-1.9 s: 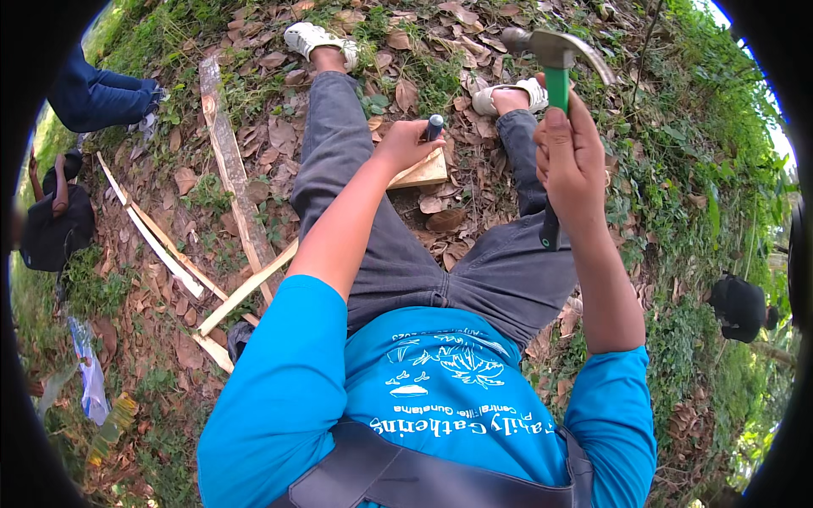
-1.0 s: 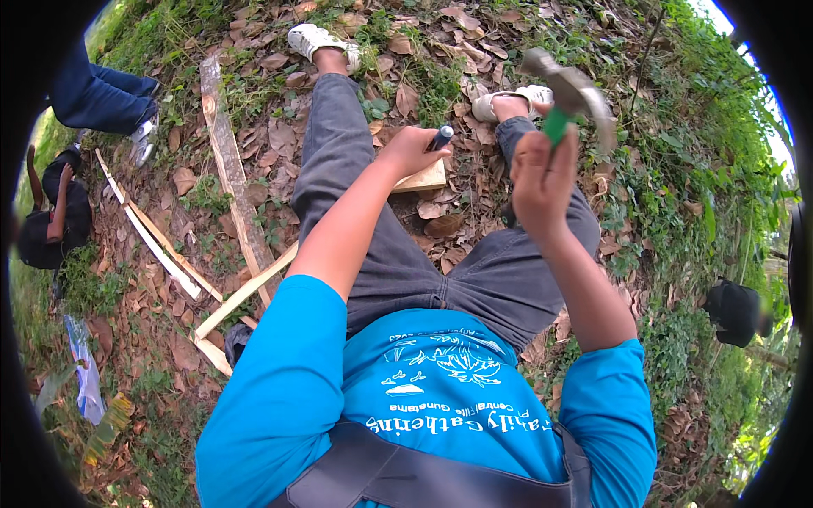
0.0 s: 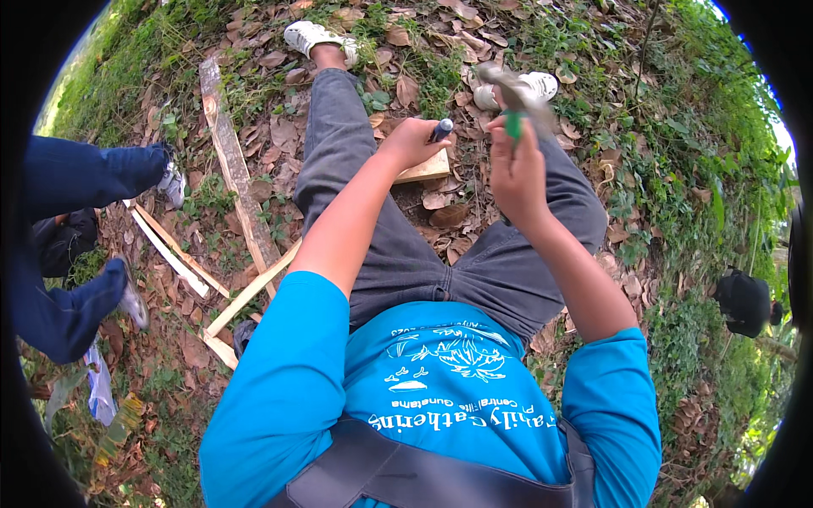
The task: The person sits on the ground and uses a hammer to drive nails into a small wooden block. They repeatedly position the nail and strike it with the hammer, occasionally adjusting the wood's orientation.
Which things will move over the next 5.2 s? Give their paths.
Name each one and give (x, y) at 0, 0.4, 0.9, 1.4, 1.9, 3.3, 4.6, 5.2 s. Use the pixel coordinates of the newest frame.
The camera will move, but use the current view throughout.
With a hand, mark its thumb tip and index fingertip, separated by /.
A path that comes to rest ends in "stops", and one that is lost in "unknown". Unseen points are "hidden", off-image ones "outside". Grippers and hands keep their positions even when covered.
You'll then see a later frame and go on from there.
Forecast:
claw hammer with green and black handle: (513, 127) (470, 131) (476, 151) (488, 168) (494, 158) (475, 123) (506, 141) (481, 164)
blue-handled chisel: (438, 133) (441, 146) (449, 162) (454, 169) (456, 159) (439, 140) (457, 131) (449, 129)
left hand: (449, 144)/(445, 137) (444, 164)/(443, 138) (414, 170)/(411, 157) (413, 166)/(408, 155) (408, 161)/(407, 144) (416, 162)/(411, 144) (457, 143)/(453, 134) (454, 138)/(444, 130)
right hand: (495, 131)/(492, 127) (434, 143)/(455, 141) (446, 170)/(456, 160) (466, 190)/(472, 177) (471, 178)/(476, 164) (452, 136)/(456, 132) (498, 149)/(494, 132) (476, 177)/(473, 154)

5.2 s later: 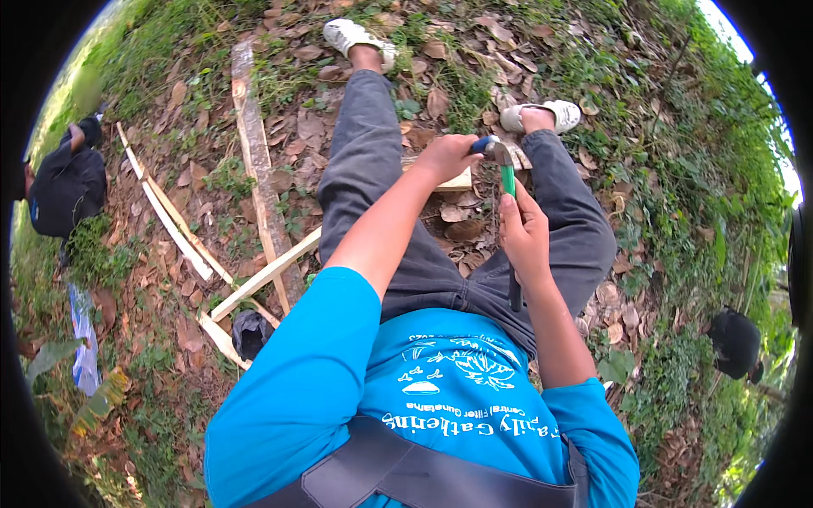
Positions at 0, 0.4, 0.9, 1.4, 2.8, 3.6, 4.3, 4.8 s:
claw hammer with green and black handle: (509, 185) (513, 175) (511, 169) (540, 163) (555, 199) (517, 183) (516, 179) (520, 161)
blue-handled chisel: (478, 147) (480, 145) (470, 137) (470, 153) (510, 193) (480, 189) (479, 185) (482, 175)
long split wooden stick with bark on one side: (295, 253) (295, 253) (295, 253) (295, 253) (289, 268) (278, 270) (277, 269) (243, 285)
left hand: (481, 156)/(472, 147) (485, 159)/(474, 149) (474, 158)/(469, 150) (470, 166)/(469, 158) (435, 186)/(427, 167) (444, 186)/(432, 174) (448, 185)/(435, 172) (313, 150)/(299, 143)
right hand: (504, 197)/(503, 175) (517, 186)/(522, 162) (509, 180)/(507, 161) (535, 173)/(519, 157) (525, 210)/(539, 210) (490, 198)/(502, 197) (490, 193)/(501, 194) (494, 158)/(507, 178)

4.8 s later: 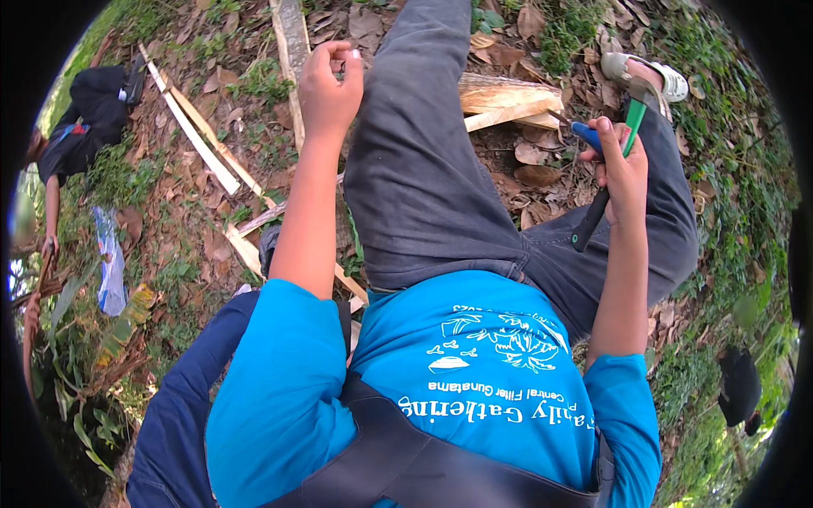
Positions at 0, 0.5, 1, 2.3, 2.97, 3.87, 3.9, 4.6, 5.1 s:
claw hammer with green and black handle: (631, 131) (613, 127) (609, 126) (619, 97) (611, 102) (642, 120) (642, 120) (655, 119) (635, 99)
blue-handled chisel: (582, 130) (573, 132) (573, 130) (511, 41) (586, 110) (617, 110) (616, 111) (613, 107) (594, 101)
long split wooden stick with bark on one side: (269, 216) (275, 198) (269, 139) (321, 206) (304, 203) (297, 124) (297, 124) (321, 93) (341, 94)
left hand: (362, 55)/(345, 46) (321, 172)/(324, 161) (306, 128)/(313, 119) (537, 52)/(530, 56) (492, 120)/(495, 82) (463, 103)/(488, 83) (464, 103)/(489, 84) (478, 91)/(488, 71) (488, 94)/(489, 69)
right hand: (603, 117)/(610, 143) (581, 124)/(594, 138) (580, 125)/(587, 137) (604, 79)/(588, 94) (588, 91)/(590, 93) (618, 98)/(622, 103) (619, 98)/(623, 103) (631, 100)/(632, 107) (603, 87)/(610, 89)

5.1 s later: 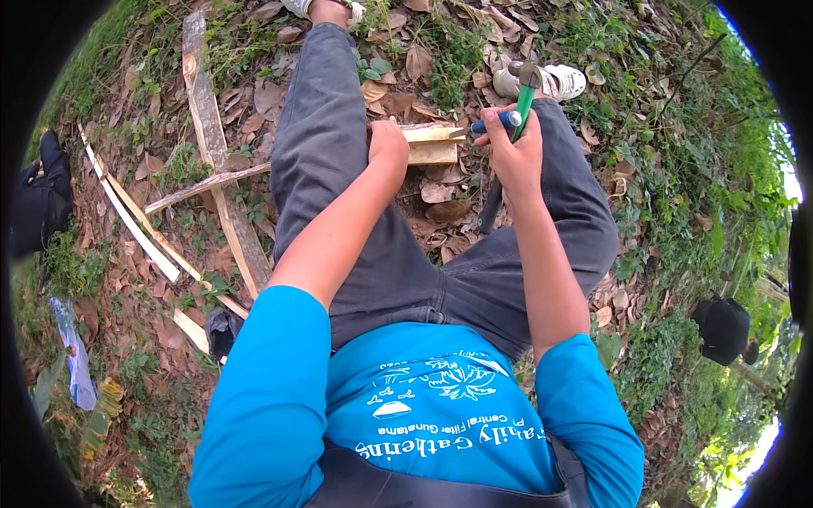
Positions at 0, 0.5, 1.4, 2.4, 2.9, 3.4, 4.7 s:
claw hammer with green and black handle: (522, 112) (515, 111) (515, 109) (502, 102) (562, 123) (544, 149) (568, 146)
blue-handled chisel: (481, 126) (473, 128) (472, 127) (482, 112) (465, 111) (480, 114) (482, 124)
left hand: (391, 142)/(389, 118) (393, 146)/(391, 122) (395, 144)/(391, 123) (472, 134)/(480, 98) (471, 128)/(468, 113) (480, 131)/(477, 117) (475, 137)/(479, 124)
right hand: (487, 110)/(496, 110) (480, 110)/(489, 113) (479, 109)/(490, 112) (464, 105)/(482, 105) (551, 130)/(552, 101) (540, 160)/(546, 126) (555, 153)/(550, 135)

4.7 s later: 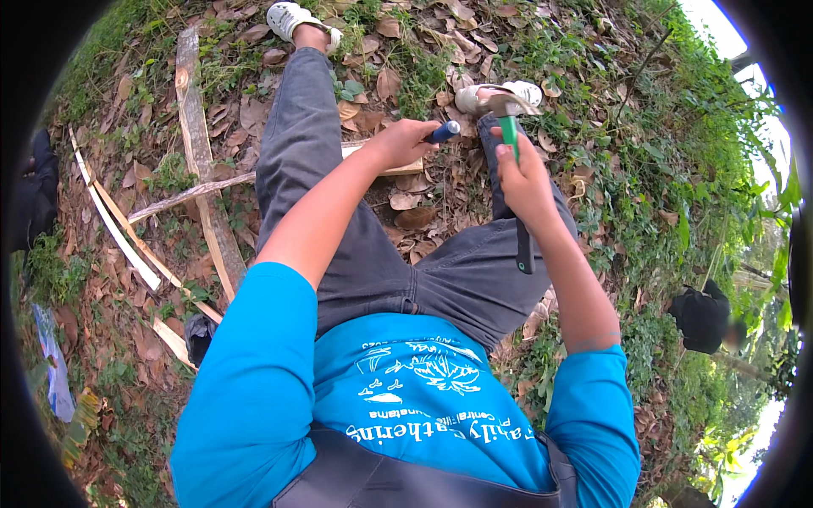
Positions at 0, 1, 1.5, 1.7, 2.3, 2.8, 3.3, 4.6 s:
claw hammer with green and black handle: (511, 140) (671, 137) (667, 155) (539, 118) (676, 147) (510, 128) (515, 137) (510, 175)
blue-handled chisel: (438, 135) (433, 125) (440, 127) (440, 129) (439, 126) (446, 124) (442, 129) (460, 165)
long split wooden stick with bark on one side: (239, 180) (239, 180) (239, 180) (239, 180) (239, 180) (239, 180) (239, 180) (228, 194)
left hand: (433, 147)/(436, 135) (429, 141)/(437, 124) (435, 145)/(440, 130) (436, 139)/(441, 123) (435, 146)/(444, 127) (441, 144)/(446, 129) (434, 137)/(444, 120) (381, 150)/(369, 135)
right hand: (500, 146)/(495, 133) (688, 121)/(654, 99) (676, 131)/(637, 126) (527, 119)/(518, 140) (672, 121)/(635, 125) (570, 127)/(552, 142) (505, 130)/(505, 149) (476, 180)/(496, 177)

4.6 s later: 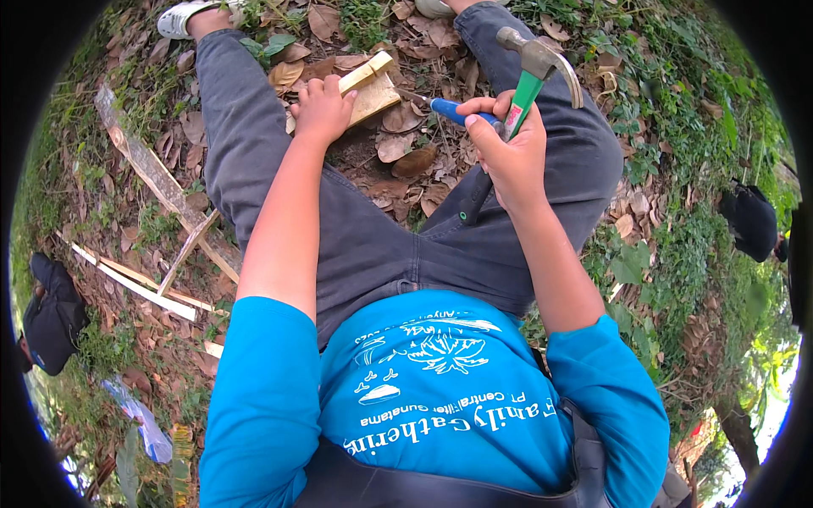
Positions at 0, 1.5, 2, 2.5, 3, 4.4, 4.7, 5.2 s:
claw hammer with green and black handle: (520, 108) (469, 86) (441, 50) (438, 18) (426, 15) (396, 16) (502, 8) (457, 7)
blue-handled chisel: (443, 108) (406, 94) (388, 74) (388, 63) (377, 60) (381, 48) (359, 45) (348, 48)
long split wooden stick with bark on one side: (206, 224) (203, 216) (200, 197) (204, 196) (204, 195) (189, 230) stops
left hand: (354, 94)/(334, 81) (358, 95)/(348, 83) (358, 90)/(352, 82) (359, 85)/(349, 81) (358, 85)/(349, 79) (400, 65)/(398, 26) (384, 56)/(375, 43) (374, 55)/(363, 48)
right hand: (472, 123)/(499, 114) (418, 95)/(446, 97) (386, 64)/(419, 63) (394, 30)/(417, 36) (381, 26)/(409, 33) (357, 43)/(381, 36) (483, 17)/(464, 1) (431, 22)/outside

